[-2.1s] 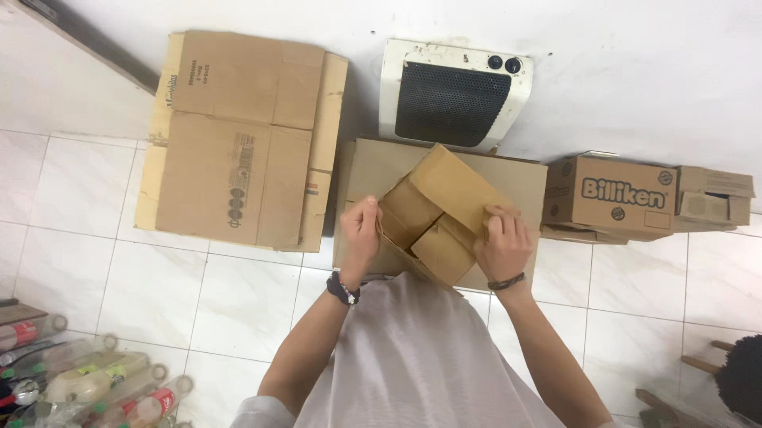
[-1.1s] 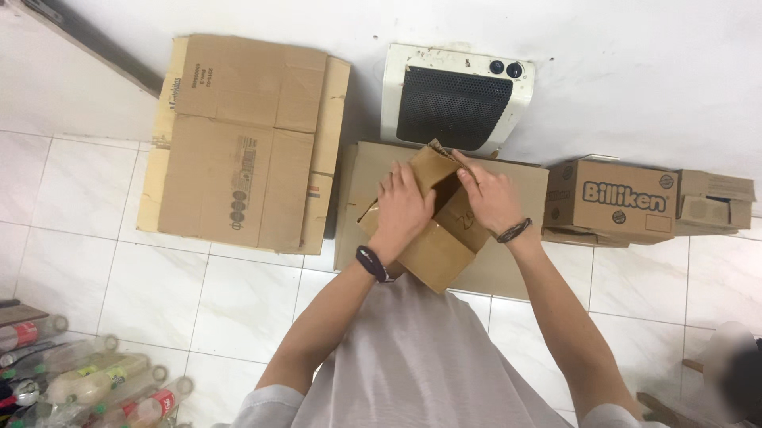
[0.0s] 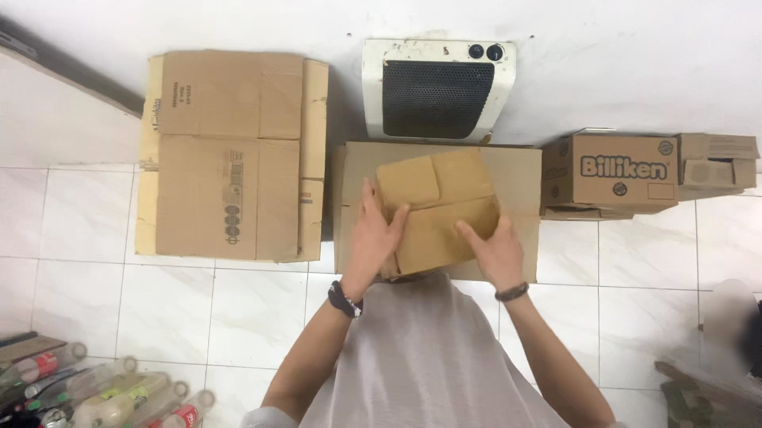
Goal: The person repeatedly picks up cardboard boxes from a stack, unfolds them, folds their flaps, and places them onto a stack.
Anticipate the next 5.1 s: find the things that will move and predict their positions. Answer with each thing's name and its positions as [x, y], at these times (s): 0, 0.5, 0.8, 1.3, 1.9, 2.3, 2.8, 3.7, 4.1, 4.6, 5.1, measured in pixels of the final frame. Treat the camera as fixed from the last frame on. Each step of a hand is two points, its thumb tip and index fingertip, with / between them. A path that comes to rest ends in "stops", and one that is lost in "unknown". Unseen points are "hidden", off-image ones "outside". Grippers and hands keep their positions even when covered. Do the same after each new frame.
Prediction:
small taped brown cardboard box: [436, 212] [437, 220] [438, 243] [426, 238] [422, 236] [420, 237] [416, 234] [418, 231] [420, 234] [426, 199] [426, 204]
left hand: [406, 206]/[366, 180] [390, 235]/[378, 249] [399, 233]/[386, 216] [451, 220]/[448, 184] [453, 230]/[471, 195] [451, 198]/[450, 193] [443, 193]/[444, 196] [456, 237]/[469, 218] [378, 177]/[384, 156] [345, 171]/[365, 169] [381, 227]/[370, 203]
right hand: [453, 216]/[497, 211] [427, 202]/[452, 166] [442, 211]/[462, 189] [485, 185]/[477, 178] [476, 189]/[473, 178] [448, 217]/[463, 184] [433, 226]/[453, 182] [476, 195]/[480, 176] [499, 210]/[487, 205] [503, 183]/[477, 182] [452, 245]/[470, 217]

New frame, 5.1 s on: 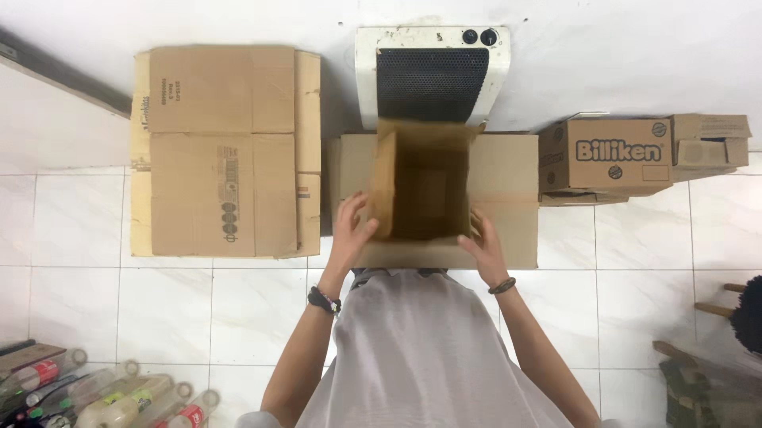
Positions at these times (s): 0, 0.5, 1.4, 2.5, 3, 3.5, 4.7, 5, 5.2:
small taped brown cardboard box: [424, 193] [423, 208] [418, 201] [403, 212] [404, 208] [430, 211] [417, 226] stops
left hand: [380, 218]/[367, 194] [389, 282]/[392, 246] [379, 239]/[379, 229] [382, 176]/[373, 167] [401, 201]/[393, 171] [424, 245]/[416, 249] [435, 198]/[433, 182] [451, 226]/[454, 198] [445, 227]/[445, 211]
right hand: [452, 233]/[468, 205] [442, 278]/[443, 224] [428, 256]/[422, 225] [450, 197]/[435, 177] [444, 224]/[440, 208] [435, 193]/[483, 176] [439, 222]/[444, 194] [442, 216]/[456, 191] [474, 217]/[478, 199]

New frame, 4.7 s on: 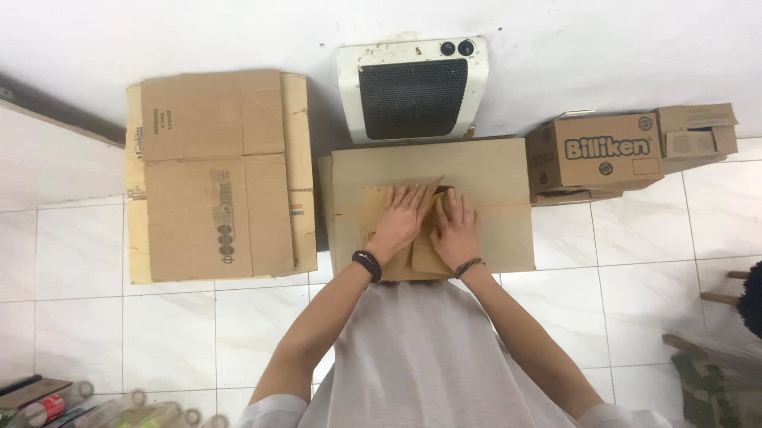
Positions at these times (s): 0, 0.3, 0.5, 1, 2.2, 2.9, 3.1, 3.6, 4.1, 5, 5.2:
small taped brown cardboard box: [412, 232] [409, 232] [411, 234] [413, 241] [635, 234] [651, 173] [637, 159] [648, 130] [657, 122] stops
left hand: [427, 203]/[424, 188] [444, 230]/[445, 202] [438, 231]/[438, 215] [372, 215]/[374, 216] [664, 217]/[623, 213] [667, 153]/[645, 160] [646, 142]/[633, 147] [657, 139]/[634, 126] [644, 189]/[621, 192] [579, 296]/[566, 300] [523, 333]/[514, 333]
right hand: [433, 227]/[436, 198] [436, 220]/[448, 195] [467, 219]/[470, 201] [445, 225]/[457, 233] [720, 234]/[706, 238] [717, 152]/[709, 156] [696, 143]/[690, 143] [703, 143]/[701, 133] [696, 170]/[709, 155] [600, 237]/[581, 224] [547, 264]/[532, 251]

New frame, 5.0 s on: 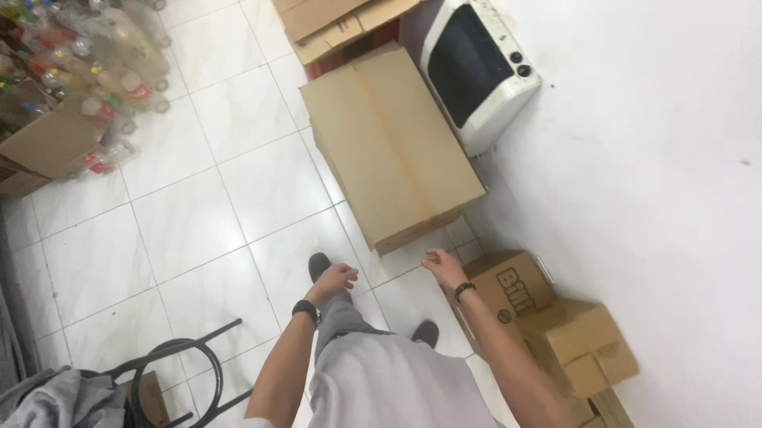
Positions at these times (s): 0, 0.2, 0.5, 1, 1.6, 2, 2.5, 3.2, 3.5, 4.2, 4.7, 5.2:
long brown cardboard box with black print: [319, 12] [319, 12] [319, 12] [319, 12] outside outside outside [376, 52] [388, 84] [389, 102] [388, 94] [392, 114]
left hand: [363, 270]/[356, 272] [310, 229]/[310, 234] [275, 150]/[279, 158] [288, 43]/[292, 53] outside/[276, 9] outside outside outside [335, 9]/[345, 16] [350, 24]/[353, 33] [350, 32]/[373, 15] [385, 92]/[397, 76]
right hand: [421, 259]/[428, 252] [378, 225]/[387, 220] [337, 179]/[348, 178] [342, 53]/[353, 65] [350, 34]/[350, 42] outside/[350, 1] outside [392, 81]/[421, 77] [398, 109]/[433, 91] [321, 114]/[350, 92] [420, 81]/[443, 81] [409, 67]/[468, 69]

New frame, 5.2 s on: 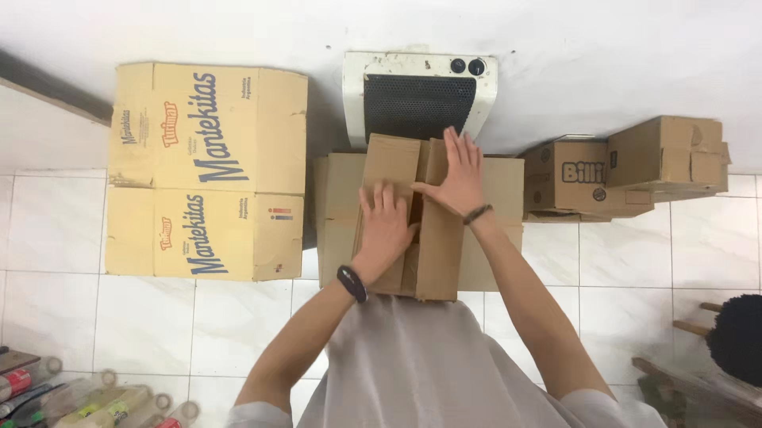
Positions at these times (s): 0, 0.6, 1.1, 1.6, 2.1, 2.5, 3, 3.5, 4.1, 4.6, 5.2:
long brown cardboard box with black print: [414, 219] [417, 217] [406, 210] [404, 203] [440, 225] [425, 215] [418, 226] [420, 228] [412, 219] [436, 203] [441, 227]
left hand: [417, 226]/[400, 201] [437, 162]/[426, 160] [439, 207]/[438, 192] [403, 162]/[384, 120] [380, 229]/[355, 240] [409, 274]/[412, 302] [419, 232]/[419, 189] [444, 174]/[441, 166] [421, 180]/[425, 171] [354, 153]/[375, 154] [380, 235]/[368, 204]
right hand: [407, 187]/[445, 128] [481, 159]/[490, 143] [478, 187]/[476, 177] [436, 272]/[453, 231] [501, 224]/[519, 225] [441, 179]/[468, 144] [445, 186]/[467, 155] [462, 187]/[480, 156] [491, 202]/[480, 197] [533, 200]/[500, 186] [479, 277]/[494, 240]

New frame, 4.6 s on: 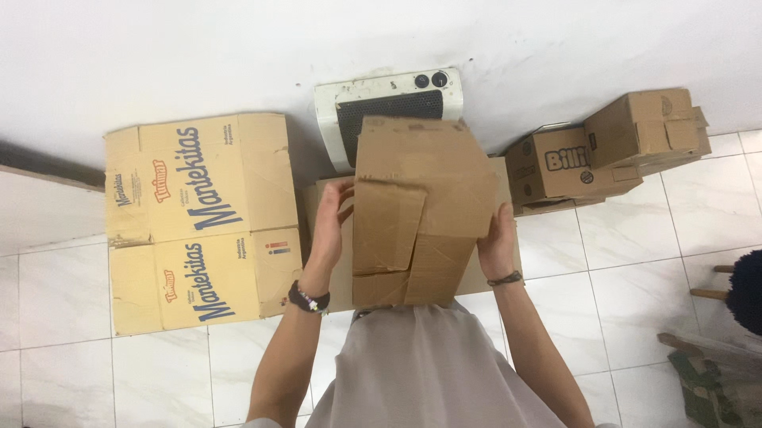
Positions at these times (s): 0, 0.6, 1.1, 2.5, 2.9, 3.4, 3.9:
long brown cardboard box with black print: [419, 214] [427, 237] [438, 190] [412, 232] [413, 239] [409, 244] [401, 244]
left hand: [331, 182]/[353, 178] [369, 254]/[355, 226] [348, 243]/[360, 206] [362, 235]/[354, 230] [368, 212]/[364, 222] [430, 238]/[417, 198] [414, 189]/[402, 188]
right hand: [509, 196]/[479, 187] [473, 279]/[483, 240] [421, 305]/[458, 252] [490, 221]/[495, 198] [482, 250]/[483, 223] [437, 184]/[444, 160] [430, 199]/[433, 190]

